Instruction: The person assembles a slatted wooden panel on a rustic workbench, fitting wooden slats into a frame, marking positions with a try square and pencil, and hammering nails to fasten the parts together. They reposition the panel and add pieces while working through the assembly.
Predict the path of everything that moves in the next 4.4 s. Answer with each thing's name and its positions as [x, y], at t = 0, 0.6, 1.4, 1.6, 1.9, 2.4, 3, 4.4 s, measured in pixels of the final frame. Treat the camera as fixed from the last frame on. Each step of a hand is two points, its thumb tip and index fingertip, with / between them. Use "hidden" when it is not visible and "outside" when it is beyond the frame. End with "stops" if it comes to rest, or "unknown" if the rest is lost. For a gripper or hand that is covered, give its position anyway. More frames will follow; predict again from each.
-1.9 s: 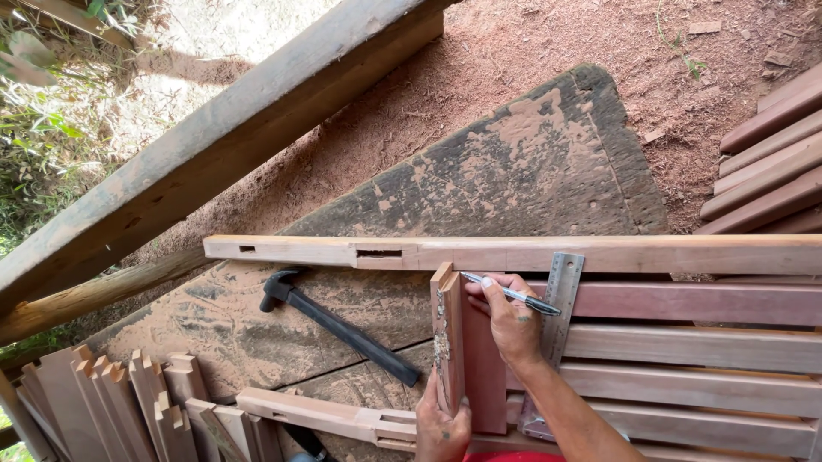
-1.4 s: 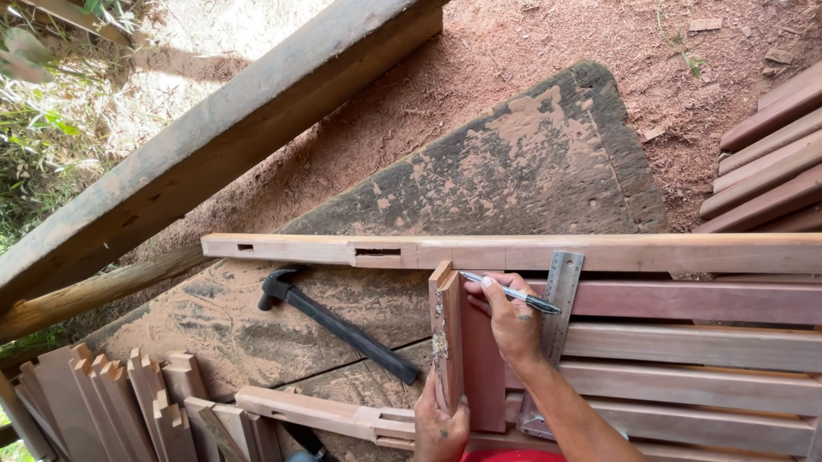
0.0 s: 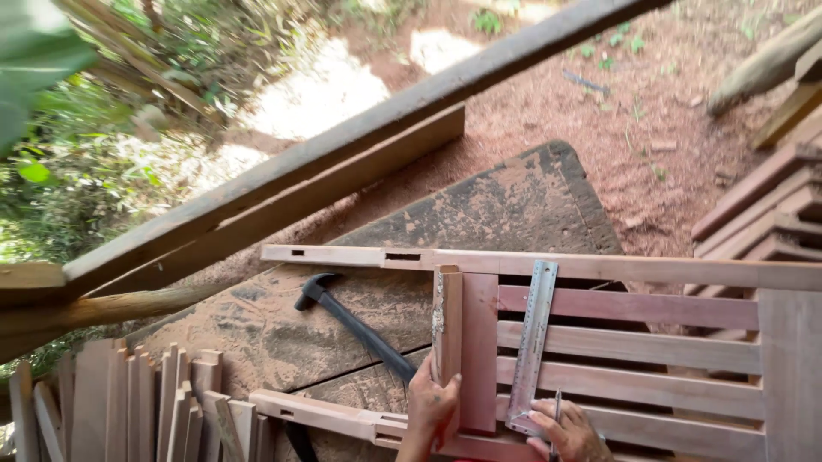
short wooden board with tenons: [447, 340] [462, 376] [451, 408] [449, 405] [446, 409] stops
ballpoint pen: [556, 421] [636, 404] [571, 374] [563, 373] [555, 371] [550, 375] [550, 372] [546, 360]
metal try square: [532, 344] [581, 330] [479, 324] [483, 312] [477, 312] stops
left hand: [453, 381]/[439, 352] [467, 438]/[436, 386] [528, 425]/[504, 357] [514, 411]/[508, 350] stops
right hand: [530, 439]/[532, 413] [592, 419]/[615, 392] [545, 373]/[547, 364] [538, 368]/[538, 360] [536, 370]/[532, 359] [538, 370]/[530, 358] [536, 368]/[530, 357] [528, 359]/[521, 353]

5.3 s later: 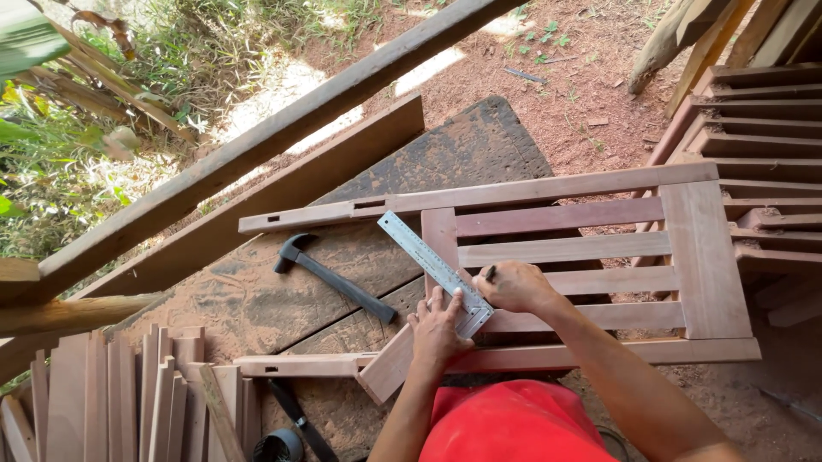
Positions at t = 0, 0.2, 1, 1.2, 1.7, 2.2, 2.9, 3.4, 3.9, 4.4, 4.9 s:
short wooden board with tenons: [406, 349] [405, 348] [405, 348] [435, 318] [417, 406] [426, 389] [415, 372] [415, 372] [422, 373] [416, 375] [408, 374]
ballpoint pen: [489, 273] [482, 267] [481, 305] [551, 281] [605, 297] [563, 262] [442, 395] [381, 381] [347, 383] stops
metal try square: [430, 263] [430, 264] [432, 264] [493, 257] [549, 249] [537, 244] stops
black-handled chisel: [299, 421] [299, 421] [299, 421] [299, 421] [299, 421] [299, 421] [299, 421] [289, 411] [302, 427] [307, 423] [251, 454]
left hand: [467, 344]/[458, 293] [466, 344]/[458, 293] [471, 347]/[452, 290] [456, 348]/[427, 304] [407, 447]/[380, 408] [400, 435]/[394, 397] outside [315, 415]/[305, 409] [305, 408]/[286, 397] [309, 402]/[279, 394] [266, 427]/[244, 418]
right hand: [479, 281]/[481, 286] [470, 269]/[464, 264] [485, 319]/[488, 316] [542, 294]/[539, 279] [591, 306]/[611, 294] [564, 271]/[557, 258] [469, 414]/[465, 404] [398, 399]/[394, 387] [421, 409]/[424, 381] [460, 410]/[455, 376] [462, 402]/[463, 367]

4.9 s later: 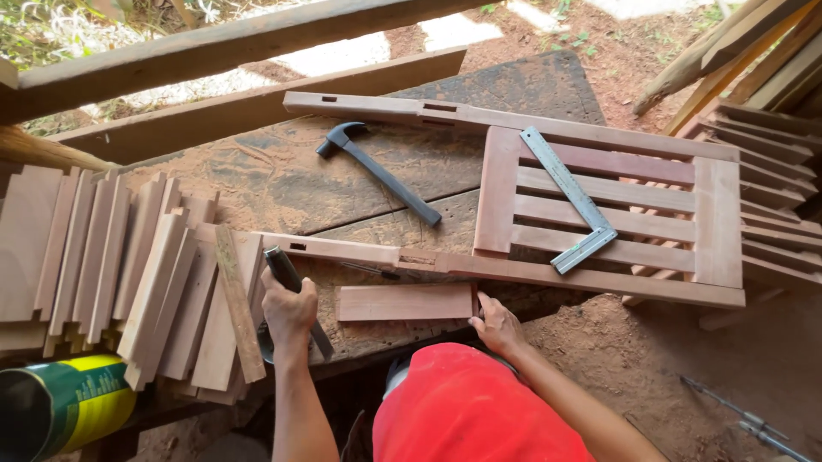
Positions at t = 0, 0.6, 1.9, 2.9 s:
short wooden board with tenons: [406, 303] [383, 309] stops
claw hammer: [380, 172] [380, 172] [386, 198] [562, 431]
black-handled chisel: [295, 298] [267, 362] [178, 431] [443, 281]
left hand: [307, 282]/[280, 272] [290, 353]/[277, 346] [208, 435]/[183, 410] [459, 295]/[458, 277]
right hand: [473, 323]/[480, 295] [440, 260]/[435, 255] [408, 234]/[412, 217] [546, 438]/[551, 447]

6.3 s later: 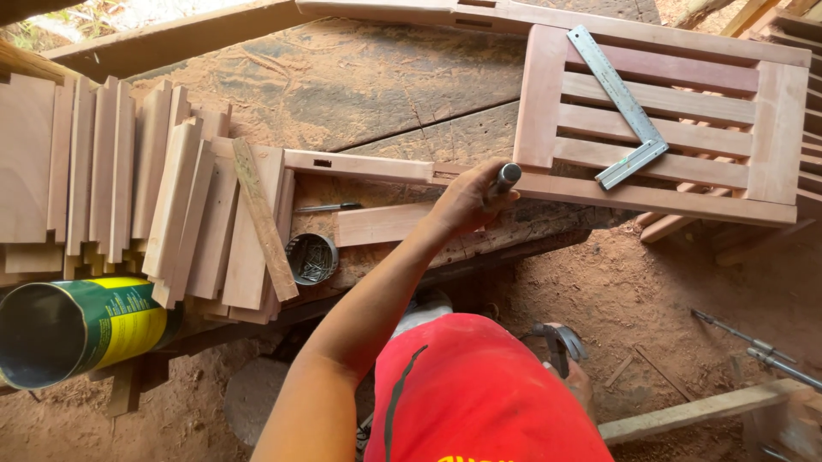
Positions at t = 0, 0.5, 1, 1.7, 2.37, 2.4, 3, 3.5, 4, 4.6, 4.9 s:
claw hammer: hidden hidden [561, 358] [564, 357] [577, 338] [575, 339] [563, 350] stops

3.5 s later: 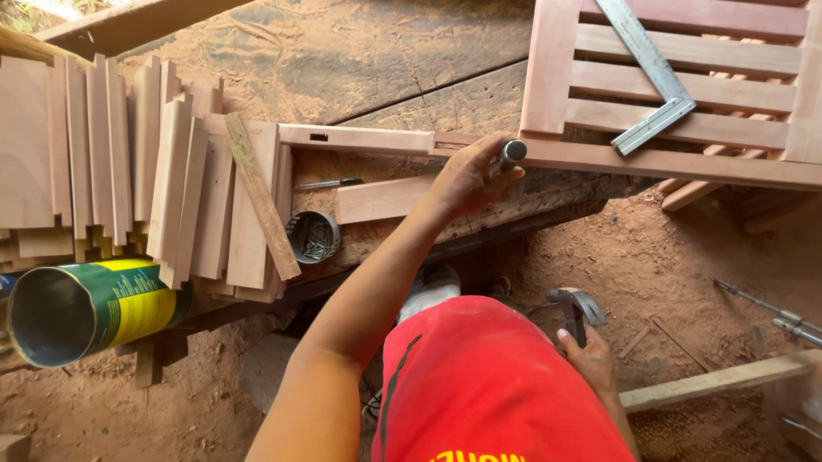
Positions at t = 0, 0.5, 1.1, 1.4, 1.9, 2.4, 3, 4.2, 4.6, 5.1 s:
claw hammer: [577, 323] [573, 327] [572, 324] [572, 324] [572, 325] [572, 325] [571, 326] [571, 326] [610, 289] [583, 268]
right hand: [565, 334]/[565, 339] [561, 339]/[561, 342] [562, 336]/[563, 339] [563, 336]/[564, 342] [561, 336]/[562, 337] [561, 337]/[564, 329] [561, 338]/[565, 330] [559, 339]/[563, 333] [574, 323]/[585, 289] [557, 294]/[568, 283]

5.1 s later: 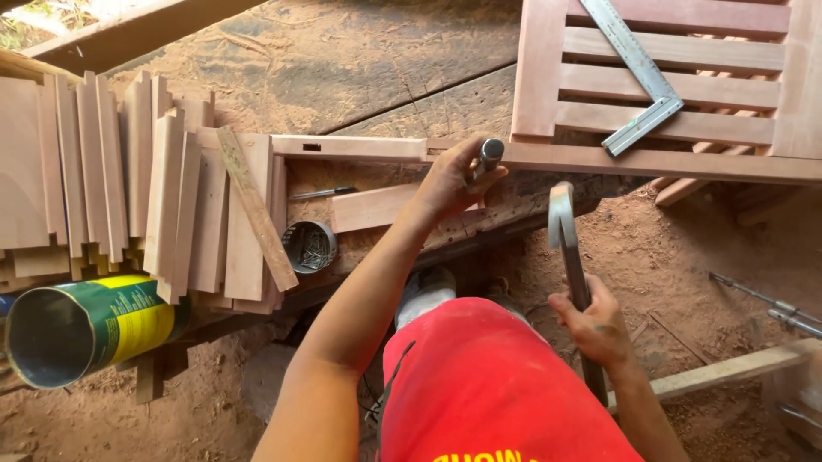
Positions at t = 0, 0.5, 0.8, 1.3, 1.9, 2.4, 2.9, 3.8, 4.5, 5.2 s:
claw hammer: [574, 272] [593, 212] [590, 196] [536, 182] [529, 186] [535, 184] [531, 222] [597, 281] [588, 281] [584, 286]
black-handled chisel: [485, 162] [481, 163] [479, 163] hidden hidden [484, 167] [486, 155] [481, 124] stops
left hand: [508, 173]/[502, 151] [506, 174]/[499, 152] [503, 172]/[496, 153] [501, 173]/[498, 145] [489, 160]/[501, 138] [483, 141]/[500, 146] [506, 167]/[502, 149] [498, 141]/[490, 101] stops
right hand: [550, 299]/[560, 287] [564, 260]/[584, 247] [570, 253]/[581, 211] [540, 243]/[560, 191] [534, 245]/[551, 197] [541, 235]/[562, 189] [536, 281]/[558, 235] [588, 323]/[615, 292] [578, 323]/[606, 291] [575, 329]/[601, 294]

